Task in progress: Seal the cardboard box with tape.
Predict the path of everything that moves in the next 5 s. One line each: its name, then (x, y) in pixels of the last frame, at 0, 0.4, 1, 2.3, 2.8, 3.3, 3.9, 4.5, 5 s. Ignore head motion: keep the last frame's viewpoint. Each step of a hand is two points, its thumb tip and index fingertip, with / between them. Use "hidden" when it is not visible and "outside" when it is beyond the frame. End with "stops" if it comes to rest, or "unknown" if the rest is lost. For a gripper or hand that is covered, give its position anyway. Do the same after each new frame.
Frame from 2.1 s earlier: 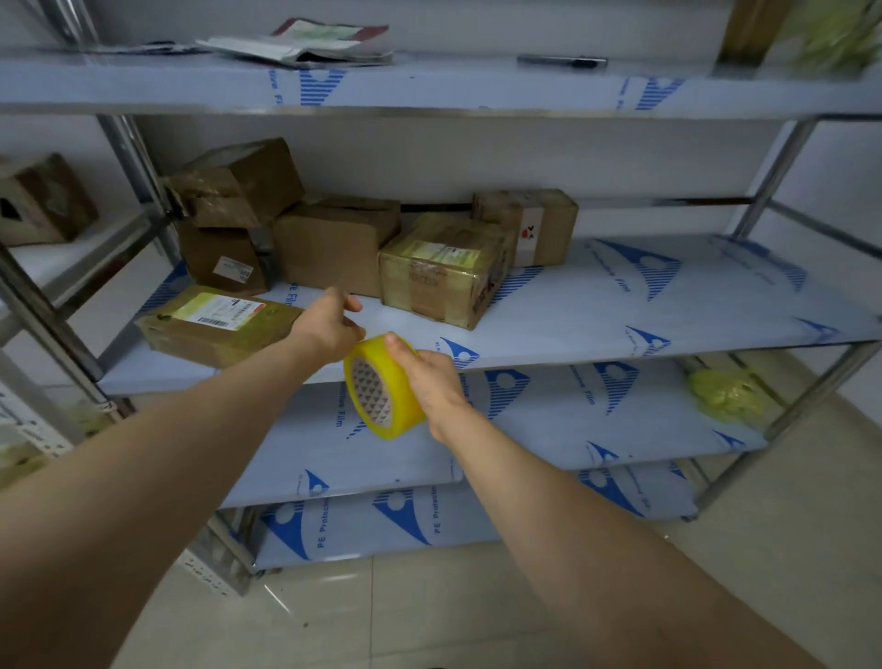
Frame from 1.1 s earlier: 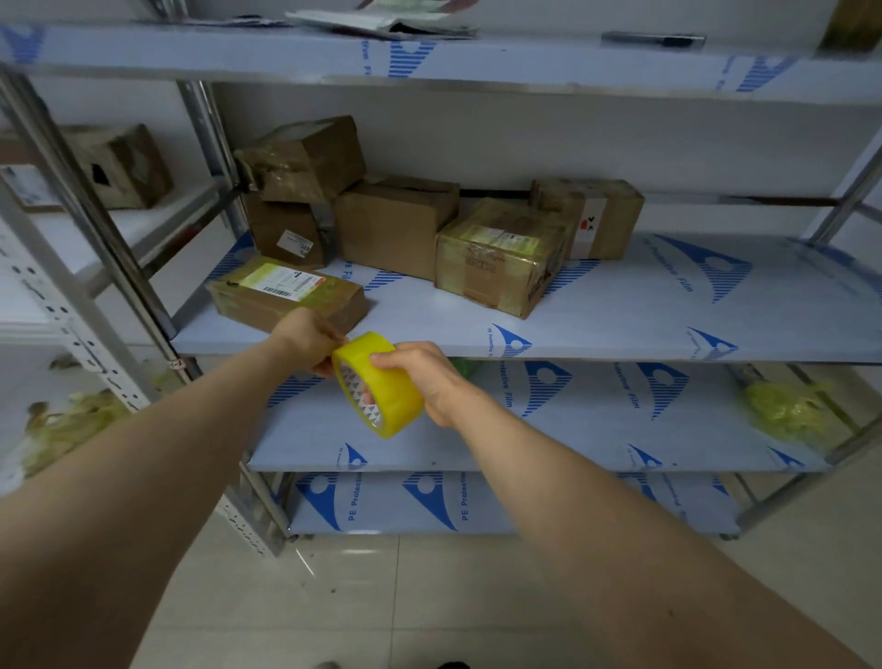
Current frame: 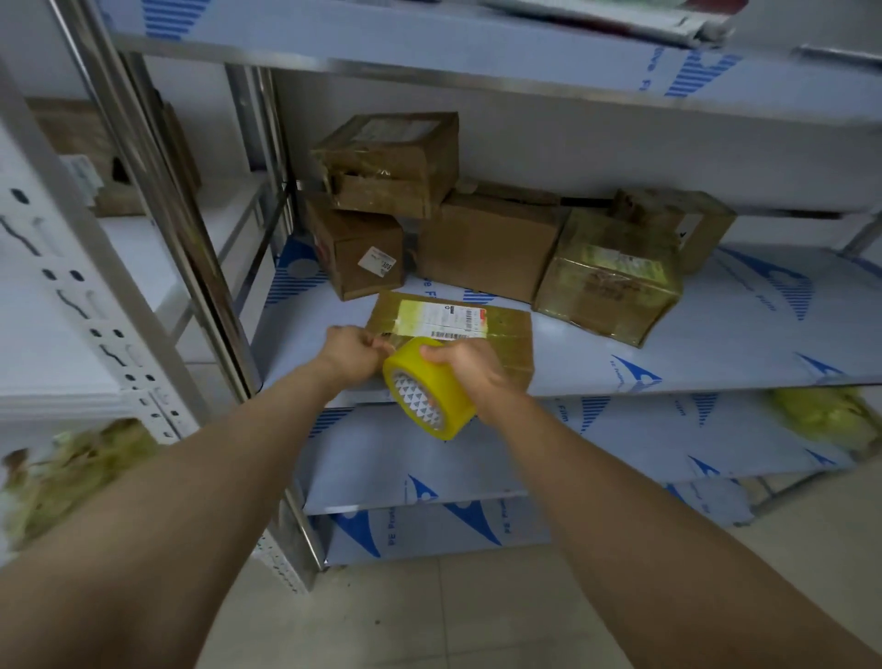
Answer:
yellow tape roll: (430, 389) (439, 426) (414, 412) (375, 351) (416, 357) (409, 368) (410, 426) stops
flat cardboard box with white shipping label: (455, 338) (455, 338) (455, 338) (455, 338) (436, 318) (441, 322) (444, 326) (448, 327) (453, 331)
left hand: (389, 349)/(385, 358) (399, 363)/(397, 374) (382, 300)/(381, 306) (412, 282)/(413, 279) (400, 280)/(378, 302) (413, 288)/(405, 290) (408, 284)/(399, 300) (437, 296)/(401, 284) (428, 285)/(407, 296)
right hand: (410, 348)/(425, 339) (440, 394)/(430, 411) (385, 367)/(380, 390) (376, 306)/(381, 341) (402, 308)/(423, 309) (401, 306)/(415, 312) (412, 373)/(410, 419) (412, 377)/(406, 422) (412, 379)/(412, 417)

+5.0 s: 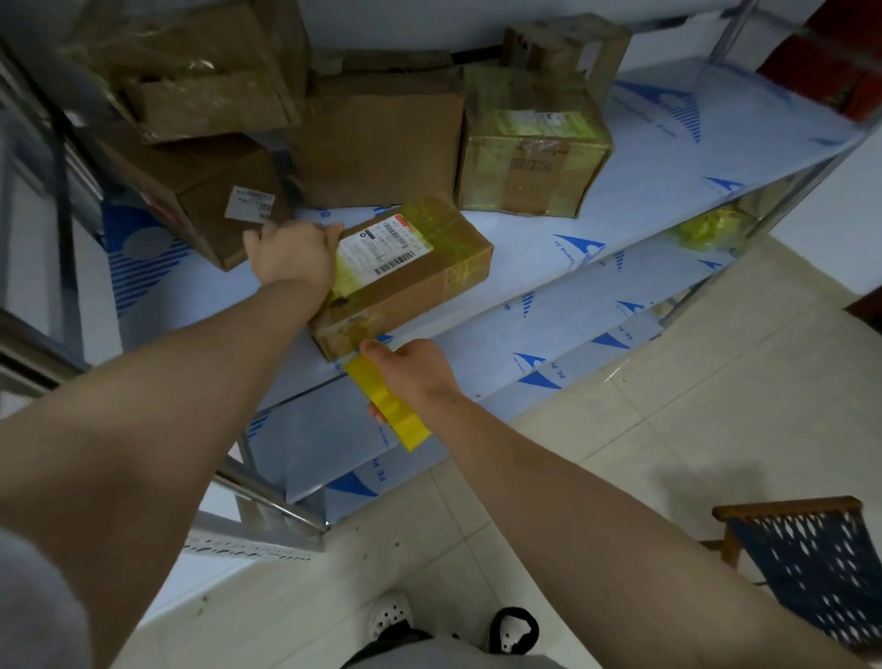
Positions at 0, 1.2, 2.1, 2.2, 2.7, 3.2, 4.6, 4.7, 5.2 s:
yellow tape roll: (387, 399) (397, 398) (398, 396) (402, 398) (391, 321) (354, 338) (363, 326) (366, 316) (335, 299)
flat cardboard box with white shipping label: (395, 273) (395, 275) (385, 275) (384, 278) (347, 261) (337, 248) (355, 253) (382, 259) (396, 285)
left hand: (333, 218)/(309, 239) (382, 340)/(320, 230) (373, 343)/(315, 238) (372, 336)/(318, 239) (321, 286)/(312, 294) (263, 215)/(272, 235) (312, 251)/(275, 232) (310, 260)/(302, 262) (286, 284)/(285, 276)
right hand: (362, 342)/(378, 384) (363, 372)/(373, 386) (361, 353)/(381, 386) (370, 357)/(394, 399) (364, 279)/(374, 298) (326, 261)/(351, 309) (333, 279)/(330, 289) (346, 280)/(331, 295) (301, 223)/(339, 287)

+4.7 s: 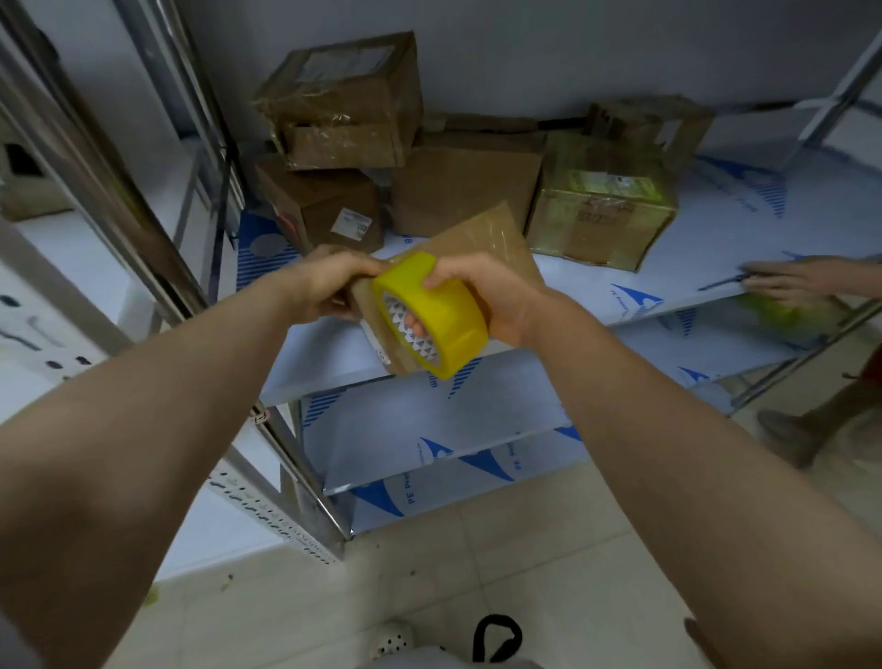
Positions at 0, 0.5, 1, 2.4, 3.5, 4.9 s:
yellow tape roll: (429, 314) (406, 300) (449, 406) (437, 402) (458, 362) (408, 326)
flat cardboard box with white shipping label: (449, 276) (458, 303) (453, 307) (459, 302) (439, 294) (456, 275)
left hand: (392, 269)/(385, 271) (368, 289)/(369, 281) (389, 269)/(379, 281) (458, 312)/(406, 263) (360, 288)/(369, 285) (383, 206)/(385, 212)
right hand: (418, 283)/(405, 293) (393, 236)/(411, 292) (428, 358)/(461, 401) (422, 351)/(445, 385) (432, 332)/(444, 333) (388, 283)/(390, 312)

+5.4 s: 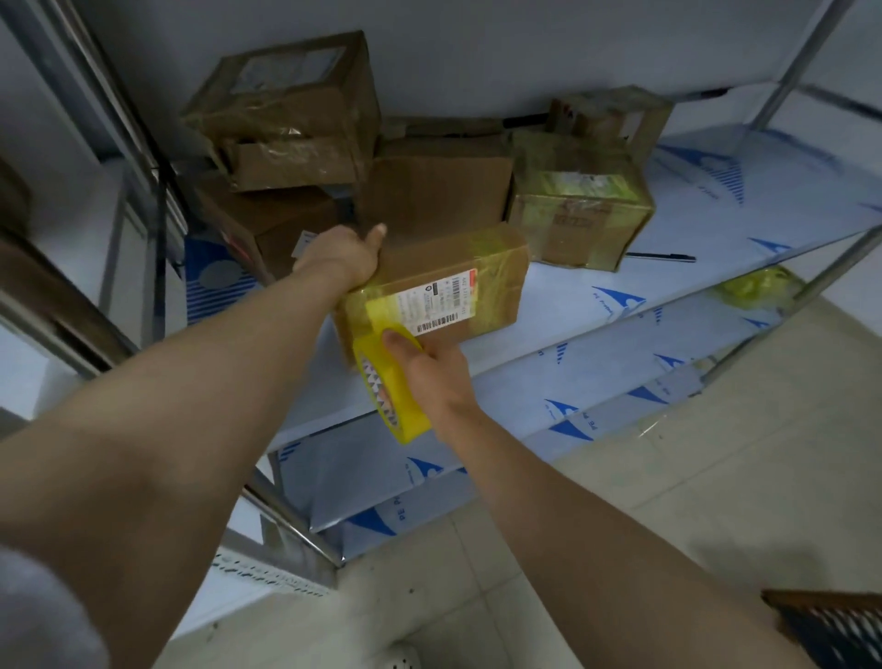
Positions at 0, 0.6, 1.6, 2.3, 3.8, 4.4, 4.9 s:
yellow tape roll: (393, 383) (432, 383) (452, 450) (427, 433) (423, 432) (431, 434) (407, 299)
flat cardboard box with white shipping label: (433, 297) (438, 323) (451, 335) (445, 317) (446, 320) (450, 321) (432, 282)
left hand: (386, 222)/(360, 256) (390, 324)/(392, 310) (371, 298)/(374, 310) (441, 302)/(372, 272) (415, 365)/(402, 298) (409, 380)/(373, 282) (374, 275)/(363, 292)
right hand: (391, 337)/(397, 322) (410, 340)/(403, 335) (420, 384)/(419, 411) (404, 379)/(426, 416) (400, 378)/(397, 412) (423, 398)/(425, 416) (393, 247)/(392, 263)

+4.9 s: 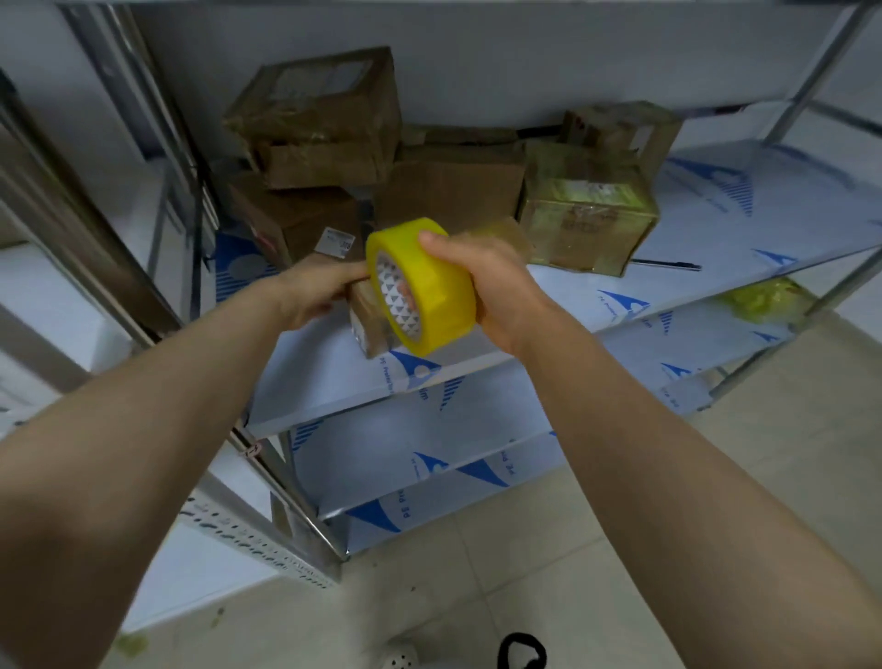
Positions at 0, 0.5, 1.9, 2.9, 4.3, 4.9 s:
yellow tape roll: (420, 286) (415, 340) (434, 325) (464, 434) (456, 429) (479, 384)
flat cardboard box with white shipping label: (444, 276) (431, 278) (479, 306) (473, 324) (476, 321) (469, 312)
left hand: (391, 267)/(380, 284) (363, 241)/(370, 250) (395, 300)/(402, 308) (390, 287)/(396, 310) (466, 297)/(421, 277) (450, 326)/(442, 304)
right hand: (410, 237)/(408, 253) (419, 291)/(424, 319) (410, 280)/(411, 303) (448, 388)/(474, 424) (444, 376)/(476, 405) (458, 348)/(458, 339)

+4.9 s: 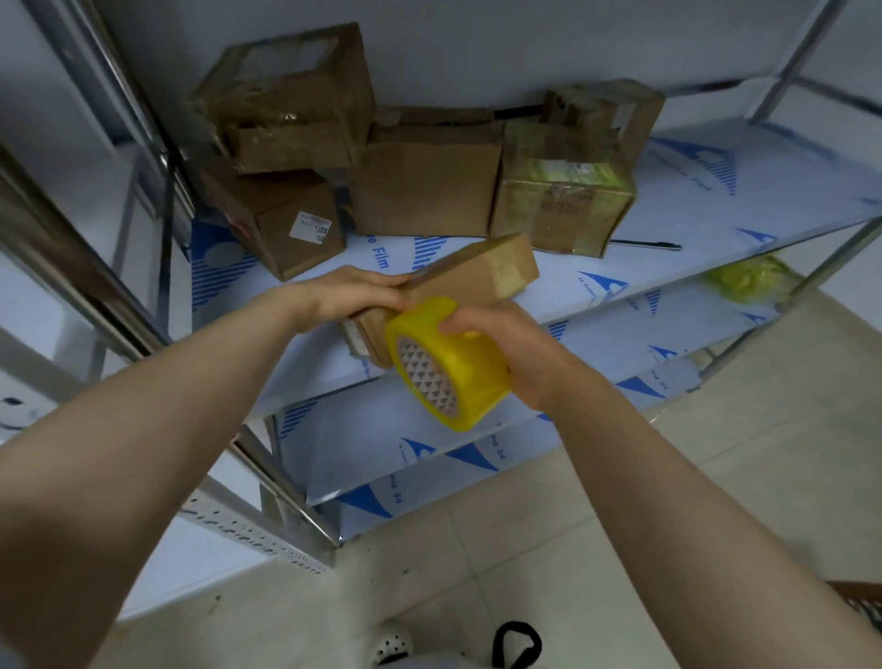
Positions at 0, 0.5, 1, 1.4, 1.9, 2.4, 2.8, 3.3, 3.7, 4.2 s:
yellow tape roll: (446, 363) (359, 245) (410, 354) (401, 353) (387, 321) (359, 263) (399, 325) (434, 412) (428, 403) (421, 398)
flat cardboard box with white shipping label: (441, 292) (408, 294) (416, 283) (417, 281) (446, 289) (443, 304) (446, 295) (447, 303) stops
left hand: (419, 306)/(416, 286) (346, 257)/(354, 258) (358, 242)/(350, 273) (416, 256)/(357, 251) (394, 247)/(374, 282) (341, 290)/(363, 286) (341, 280)/(358, 284) (344, 286)/(365, 279) (400, 261)/(365, 267) (381, 236)/(369, 239)
right hand: (422, 327)/(426, 319) (331, 164)/(347, 227) (404, 312)/(407, 338) (398, 321)/(400, 347) (374, 290)/(377, 298) (342, 212)/(359, 247) (377, 259)/(399, 282) (418, 364)/(438, 410) (416, 359)/(430, 396) (411, 353)/(431, 388)

